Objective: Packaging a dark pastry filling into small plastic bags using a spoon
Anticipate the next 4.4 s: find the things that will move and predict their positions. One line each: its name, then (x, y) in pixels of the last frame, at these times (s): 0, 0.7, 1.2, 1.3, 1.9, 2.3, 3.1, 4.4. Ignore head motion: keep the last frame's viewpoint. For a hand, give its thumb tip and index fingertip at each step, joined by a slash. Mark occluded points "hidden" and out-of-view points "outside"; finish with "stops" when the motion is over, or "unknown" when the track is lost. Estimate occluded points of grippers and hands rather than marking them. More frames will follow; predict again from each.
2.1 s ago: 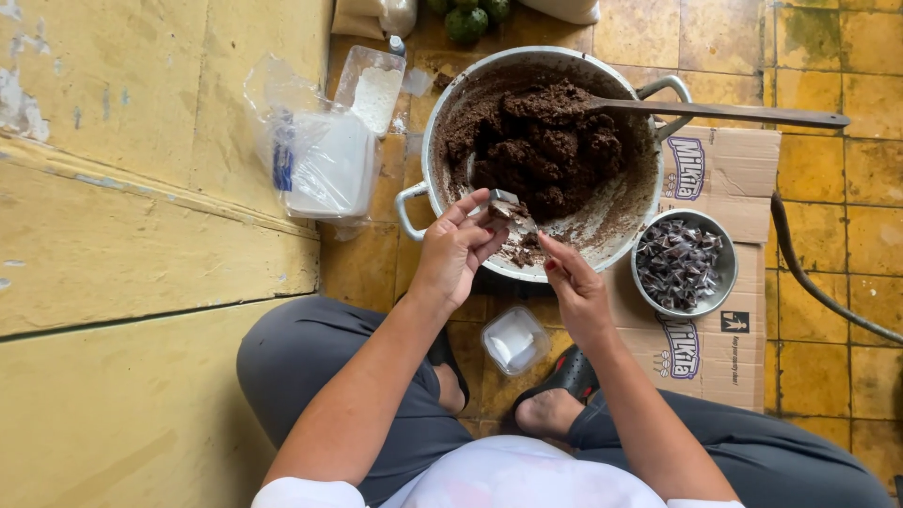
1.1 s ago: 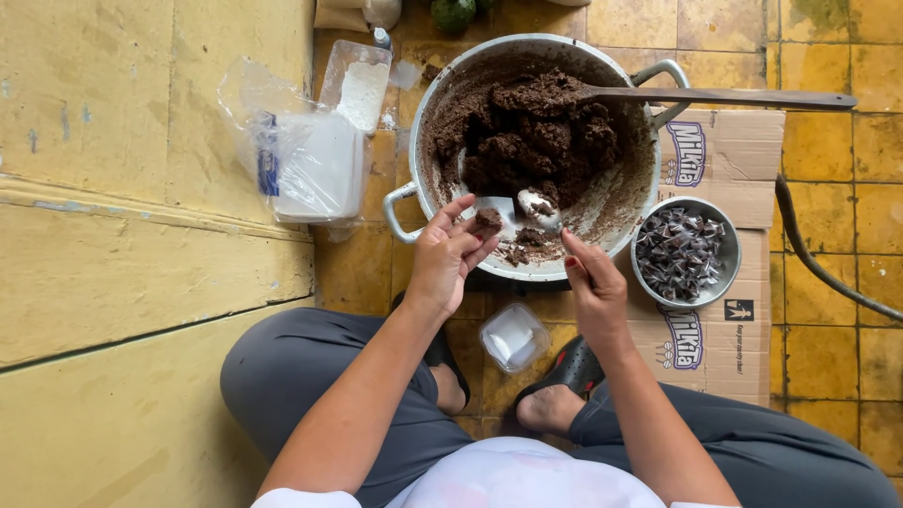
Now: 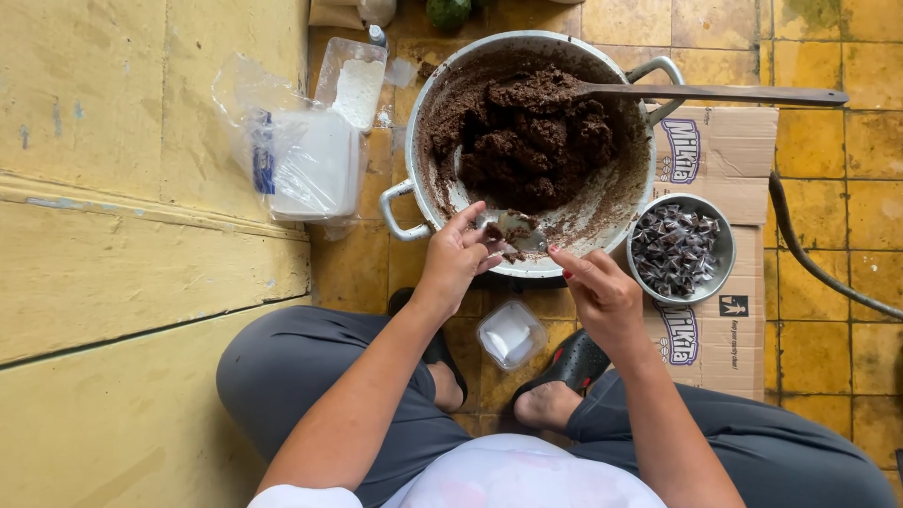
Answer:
small metal spoon: (531, 241) (526, 239) (556, 224) (564, 231) (579, 244) stops
small clear plastic wrapper: (490, 231) (492, 227) (496, 224) (499, 225) (519, 279) (530, 293) (547, 286) (572, 341)
left hand: (484, 256)/(480, 203) (484, 256)/(482, 202) (481, 247)/(478, 201) (482, 243)/(482, 204) (508, 259)/(518, 256) (511, 282)/(521, 274) (551, 297)/(552, 268) (561, 346)/(573, 320)
right hand: (570, 273)/(552, 253) (560, 273)/(548, 252) (580, 269)/(569, 240) (583, 259)/(572, 241) (539, 289)/(538, 265) (552, 302)/(546, 275) (570, 294)/(561, 278) (602, 348)/(556, 269)

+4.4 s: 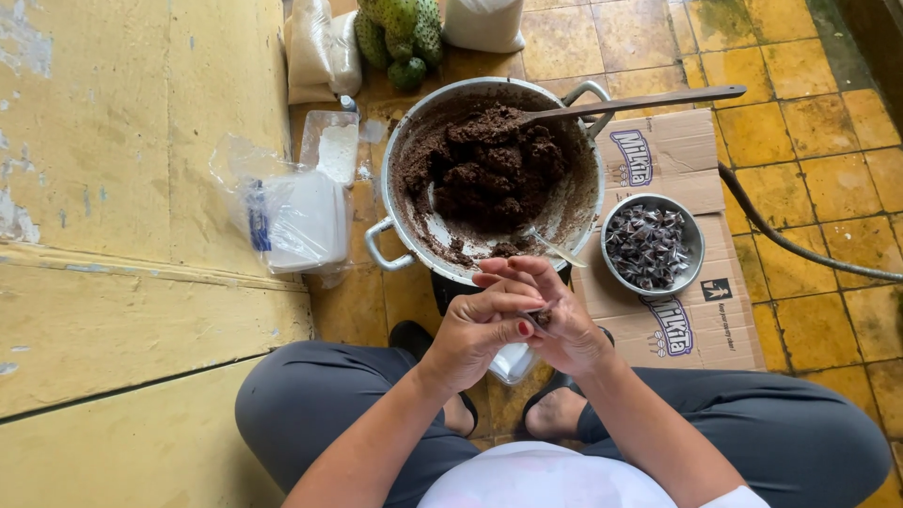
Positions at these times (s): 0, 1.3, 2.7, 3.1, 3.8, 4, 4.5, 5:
small clear plastic wrapper: (538, 317) (511, 288) (506, 274) (504, 273) (503, 272) (505, 275) stops
left hand: (530, 324)/(536, 300) (500, 277)/(507, 253) (495, 269)/(496, 260) (496, 272)/(498, 261) (491, 273)/(493, 267) stops
right hand: (559, 315)/(514, 260) (525, 281)/(523, 273) (511, 285)/(511, 256) (512, 274)/(508, 257) (504, 279)/(508, 260) (512, 279)/(511, 261) stops

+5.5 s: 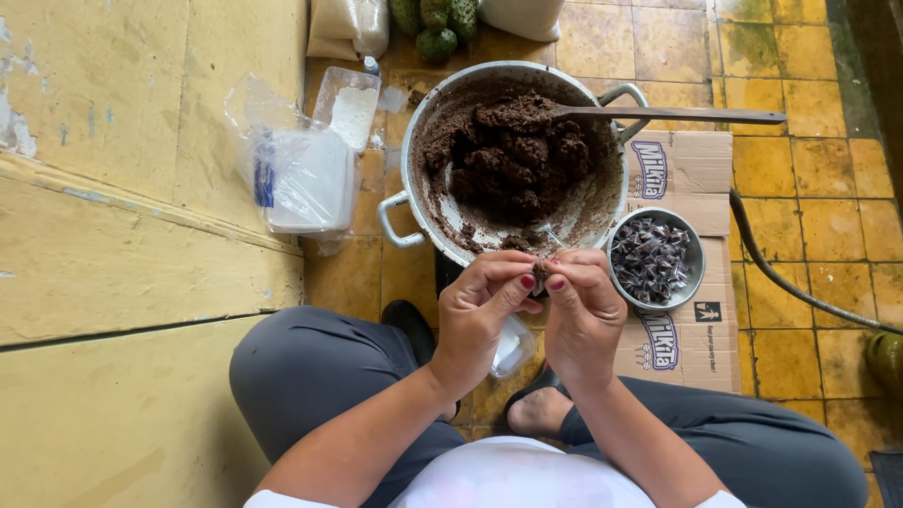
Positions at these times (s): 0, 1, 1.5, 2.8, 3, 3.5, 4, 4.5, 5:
small clear plastic wrapper: (540, 275) (546, 284) (550, 273) (633, 313) (638, 313) (641, 311) (640, 306) (624, 292) (616, 281)
left hand: (526, 275)/(531, 269) (528, 279)/(538, 269) (542, 278)/(537, 269) (620, 310)/(621, 299) (632, 314)/(633, 304) (634, 312)/(636, 302) (630, 311)/(630, 300) (620, 297)/(614, 282) (619, 294)/(612, 267)
right hand: (552, 273)/(549, 265) (590, 267)/(567, 255) (565, 265)/(562, 264) (649, 314)/(640, 307) (649, 314)/(641, 304) (649, 312)/(644, 306) (653, 311)/(645, 305) (633, 295)/(624, 289) (621, 285)/(619, 267)

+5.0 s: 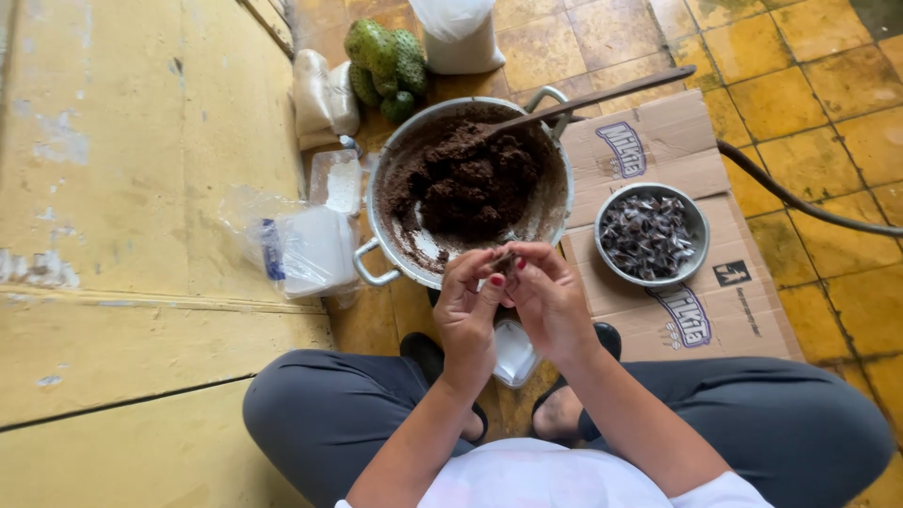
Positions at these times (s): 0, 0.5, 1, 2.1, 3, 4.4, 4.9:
small clear plastic wrapper: (504, 262) (654, 225) hidden hidden hidden hidden hidden
left hand: (498, 273)/(490, 252) (499, 321)/(506, 311) (486, 346)/(484, 355) (467, 316)/(435, 295) (470, 310)/(473, 300) (482, 306)/(481, 300) (490, 308)/(490, 303)
right hand: (519, 265)/(512, 250) (662, 227)/(671, 209) (627, 257)/(628, 246) (536, 316)/(537, 310) (535, 326)/(536, 316) (512, 339)/(521, 343) (516, 347)/(525, 346)

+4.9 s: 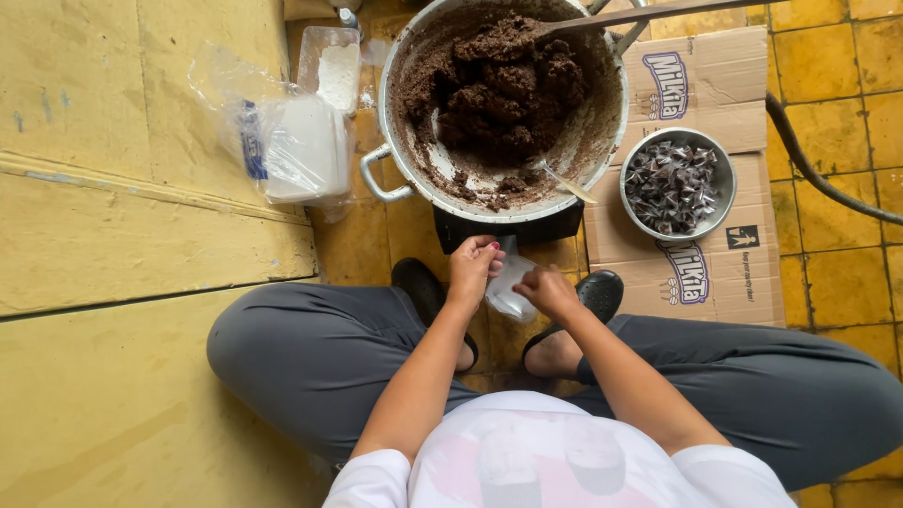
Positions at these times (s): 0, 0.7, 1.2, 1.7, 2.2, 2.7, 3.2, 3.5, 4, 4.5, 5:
small metal spoon: (563, 181) (563, 181) (563, 181) (563, 181) (563, 181) (563, 181) (539, 172) (532, 164) (463, 140) (465, 152) (470, 154)
small clear plastic wrapper: (505, 250) (511, 254) (520, 251) (525, 254) (520, 254) (493, 258) (373, 244) (329, 239) (294, 221) (320, 209) (408, 180)
left hand: (495, 245)/(494, 240) (498, 250)/(498, 246) (449, 225)/(442, 235) (427, 215)/(416, 237) (412, 220)/(423, 235) (488, 256)/(470, 245) (355, 230)/(357, 206) (307, 225)/(308, 206) (265, 221)/(280, 198) (297, 203)/(312, 181) (381, 195)/(386, 152)
right hand: (514, 288)/(522, 289) (529, 261)/(534, 256) (525, 258)/(525, 259) (528, 261)/(530, 264) (522, 259)/(523, 262) (499, 266)/(500, 268) (545, 186)/(554, 177) (552, 183)/(552, 179) (486, 159)/(477, 147) (489, 166)/(477, 157) (503, 164)/(488, 156)

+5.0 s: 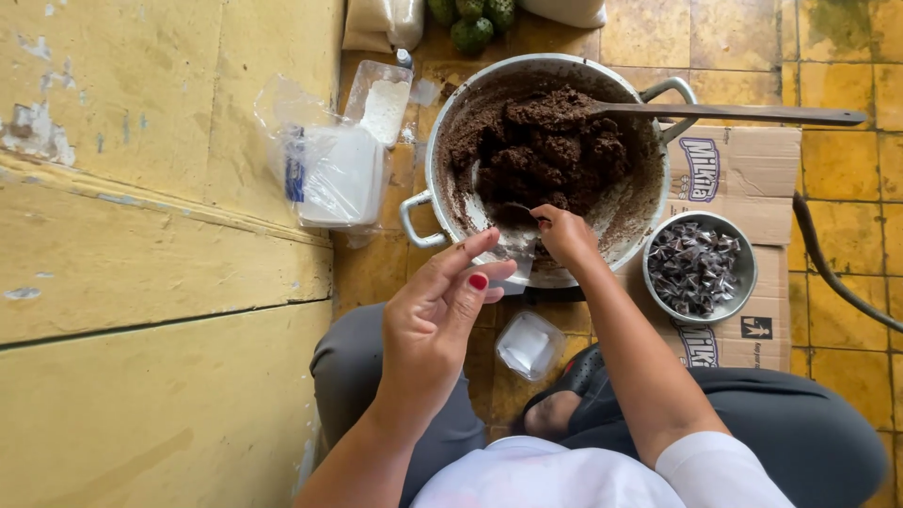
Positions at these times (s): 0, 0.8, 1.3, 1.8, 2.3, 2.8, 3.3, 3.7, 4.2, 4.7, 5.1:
small metal spoon: (519, 209) (522, 220) (578, 200) (565, 238) (558, 235) (553, 238) (569, 236) (562, 244) (594, 257) (624, 227) (624, 227)
small clear plastic wrapper: (511, 268) (432, 255) (511, 230) (538, 222) (534, 225) (525, 230) (522, 233) (522, 231) (527, 226) (515, 221) (514, 219)
left hand: (482, 279)/(492, 236) (421, 263)/(426, 219) (503, 252)/(496, 215) (533, 246)/(521, 207) (529, 245)/(518, 212) (525, 246)/(512, 214) (517, 254)/(501, 217) (522, 253)/(507, 208) (517, 247)/(501, 205) (506, 243)/(487, 203) (500, 244)/(482, 203)
right hand: (551, 224)/(536, 213) (547, 239)/(530, 227) (599, 233)/(584, 213) (590, 272)/(584, 244) (584, 272)/(580, 246) (583, 271)/(580, 250) (600, 266)/(592, 243) (598, 275)/(588, 255) (607, 266)/(606, 253) (810, 218)/(726, 331) (848, 243)/(747, 321)

